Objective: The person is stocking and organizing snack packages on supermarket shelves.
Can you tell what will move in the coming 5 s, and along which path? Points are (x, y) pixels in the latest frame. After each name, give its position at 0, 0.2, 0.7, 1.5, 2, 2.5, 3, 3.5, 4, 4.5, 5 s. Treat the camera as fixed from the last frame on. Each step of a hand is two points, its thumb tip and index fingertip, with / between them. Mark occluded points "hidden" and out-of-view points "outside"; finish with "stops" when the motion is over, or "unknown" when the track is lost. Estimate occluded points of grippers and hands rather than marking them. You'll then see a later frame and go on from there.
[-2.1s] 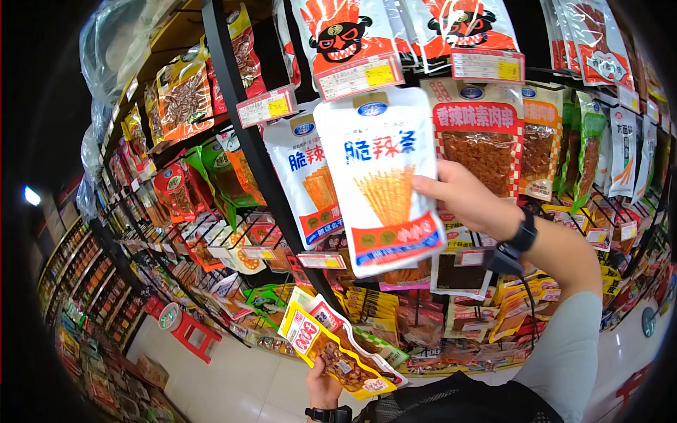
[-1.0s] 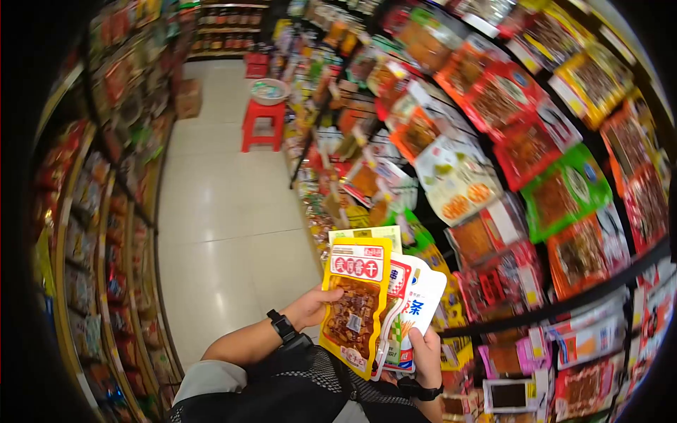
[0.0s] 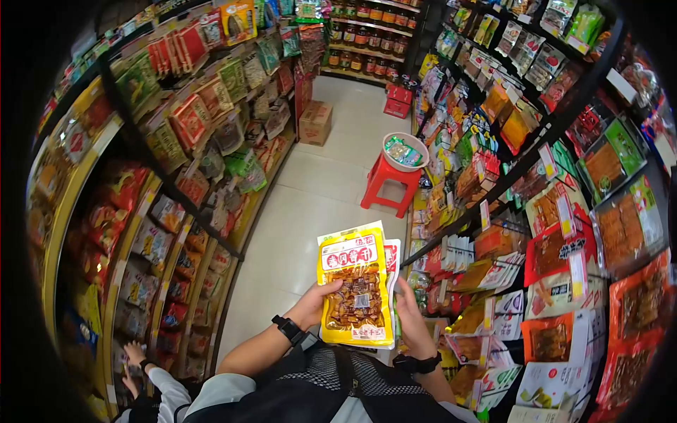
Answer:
yellow dried tofu packet: (355, 289) (370, 246) (383, 174) (405, 137) (413, 142) (412, 141) (413, 143) (412, 139) (414, 127) (421, 130) (422, 158)
red and white tofu skewer packet: (391, 275) (404, 246) (410, 188) hidden hidden (423, 158) (423, 161) (410, 153) stops
pale green snack packet: (358, 229) (374, 200) hidden hidden hidden hidden hidden hidden hidden hidden hidden
left hand: (342, 282)/(353, 276) (361, 239)/(367, 237) (379, 164)/(383, 168) (403, 128)/(403, 131) (413, 134)/(411, 139) (409, 135)/(403, 138) (402, 137)/(399, 137) (407, 136)/(408, 137) (407, 126)/(406, 131) (412, 126)/(416, 132) (404, 150)/(408, 159)
right hand: (399, 297)/(397, 281) (395, 257)/(392, 247) (395, 179)/(392, 180) (413, 141)/(409, 143) (419, 145)/(415, 147) (416, 147)/(415, 148) (413, 155)/(413, 157) (416, 153)/(412, 153) (420, 134)/(415, 135) (419, 135)/(419, 137) (408, 162)/(408, 166)

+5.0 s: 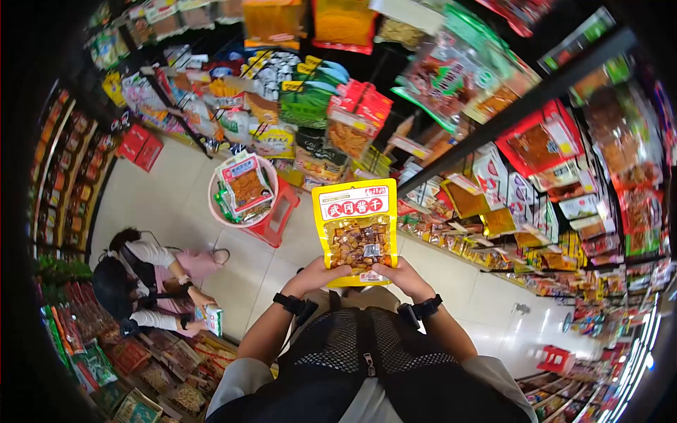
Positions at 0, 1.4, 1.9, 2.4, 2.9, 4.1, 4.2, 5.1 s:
yellow dried tofu packet: (358, 234) (459, 281) (466, 285) (492, 301) (515, 350) (554, 342) (557, 341) (570, 353)
left hand: (349, 267)/(354, 258) (439, 311)/(438, 301) (448, 303)/(447, 297) (480, 312)/(478, 308) (509, 352)/(502, 351) (551, 340)/(546, 342) (554, 340)/(550, 341) (567, 348)/(563, 348)
right hand: (374, 268)/(367, 261) (465, 305)/(460, 293) (466, 307)/(464, 298) (486, 321)/(479, 315) (508, 361)/(504, 354) (555, 348)/(549, 346) (555, 348)/(550, 346) (572, 354)/(569, 354)

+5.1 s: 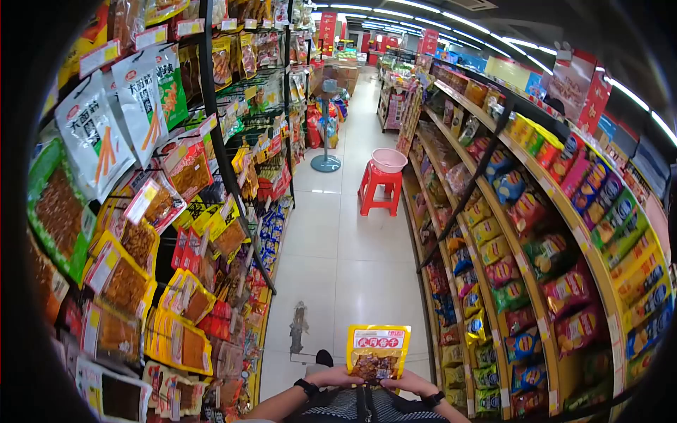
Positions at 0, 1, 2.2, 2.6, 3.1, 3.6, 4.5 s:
yellow dried tofu packet: (377, 354) (293, 240) (312, 150) (299, 162) (298, 220) (283, 249) (206, 276)
left hand: (361, 382)/(361, 379) (294, 233)/(295, 229) (303, 135)/(304, 136) (304, 143)/(302, 146) (323, 180)/(317, 187) (316, 232)/(312, 239) (207, 227)/(181, 222)
right hand: (381, 380)/(378, 375) (311, 211)/(306, 213) (316, 133)/(313, 133) (313, 139)/(307, 140) (319, 168)/(313, 174) (311, 205)/(304, 211) (237, 237)/(228, 241)

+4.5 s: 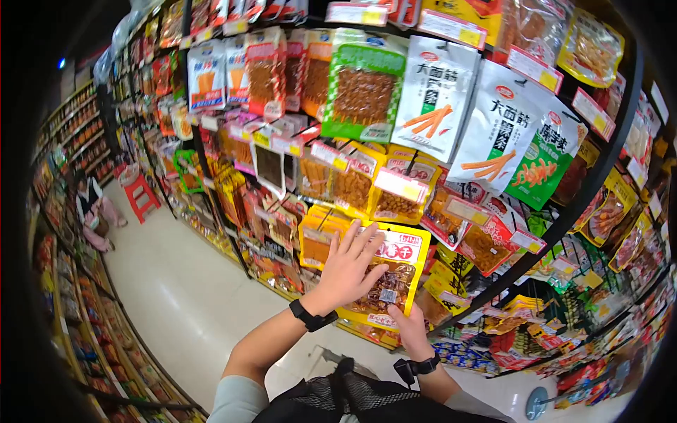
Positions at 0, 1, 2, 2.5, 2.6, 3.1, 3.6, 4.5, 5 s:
yellow dried tofu packet: (387, 277) (376, 249) (402, 220) (405, 204) (405, 204) (405, 204) hidden hidden hidden
left hand: (382, 268)/(380, 235) (397, 215)/(400, 194) (415, 194)/(416, 168) (337, 269)/(334, 265) (311, 293)/(305, 297) (236, 357)/(239, 365) (188, 345)/(191, 350) (137, 272)/(138, 275) (138, 262)/(138, 264)
right hand: (390, 307)/(389, 297) (396, 256)/(397, 248) (408, 236)/(408, 230) (395, 282)/(390, 280) (372, 294)/(368, 293) (308, 315)/(310, 319) (260, 289)/(262, 292) (195, 237)/(197, 240) (192, 224)/(192, 226)

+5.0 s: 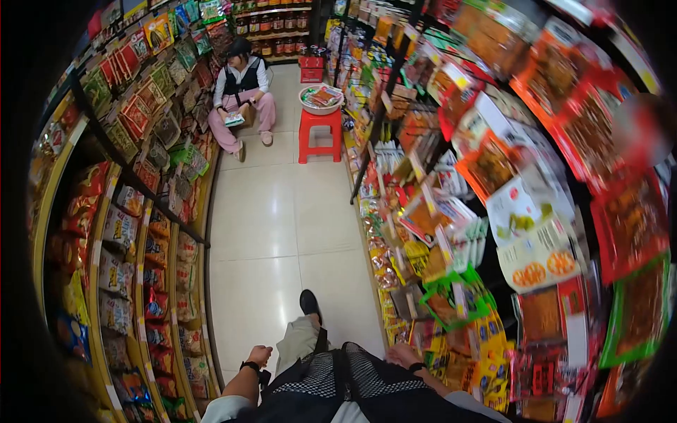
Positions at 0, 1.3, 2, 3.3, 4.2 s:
red and white tofu skewer packet: (322, 97) (322, 97) (325, 97) (325, 101) (252, 207)
left hand: (272, 348)/(270, 354) (305, 104)/(303, 107) (311, 95)/(307, 97) (303, 86)/(306, 89) (264, 173)/(261, 194)
right hand: (392, 344)/(389, 347) (339, 115)/(339, 118) (329, 98)/(332, 103) (332, 104)/(330, 105) (237, 220)/(246, 228)

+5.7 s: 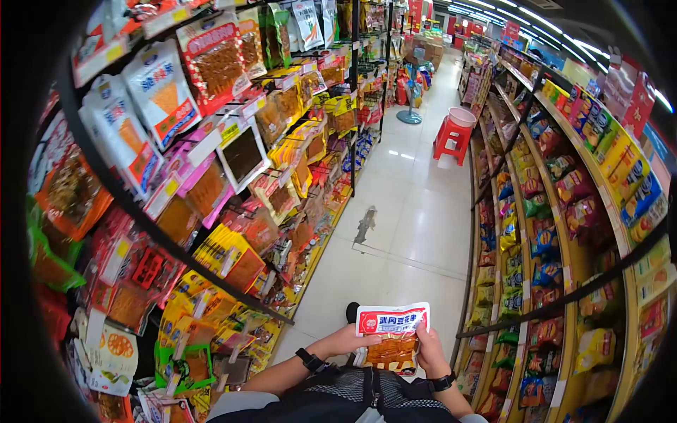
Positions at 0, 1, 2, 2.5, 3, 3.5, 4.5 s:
red and white tofu skewer packet: (391, 338) (387, 169) (371, 92) (348, 69) (342, 61) (331, 63) (328, 58)
left hand: (379, 339)/(386, 328) (378, 171)/(382, 174) (362, 92)/(359, 94) (341, 61)/(339, 59) (337, 55)/(335, 55) (319, 58)/(317, 57) (358, 75)/(357, 74)
right hand: (420, 323)/(407, 323) (404, 164)/(396, 169) (375, 93)/(373, 96) (351, 67)/(348, 73) (344, 61)/(339, 65) (337, 62)/(332, 61) (368, 69)/(364, 69)

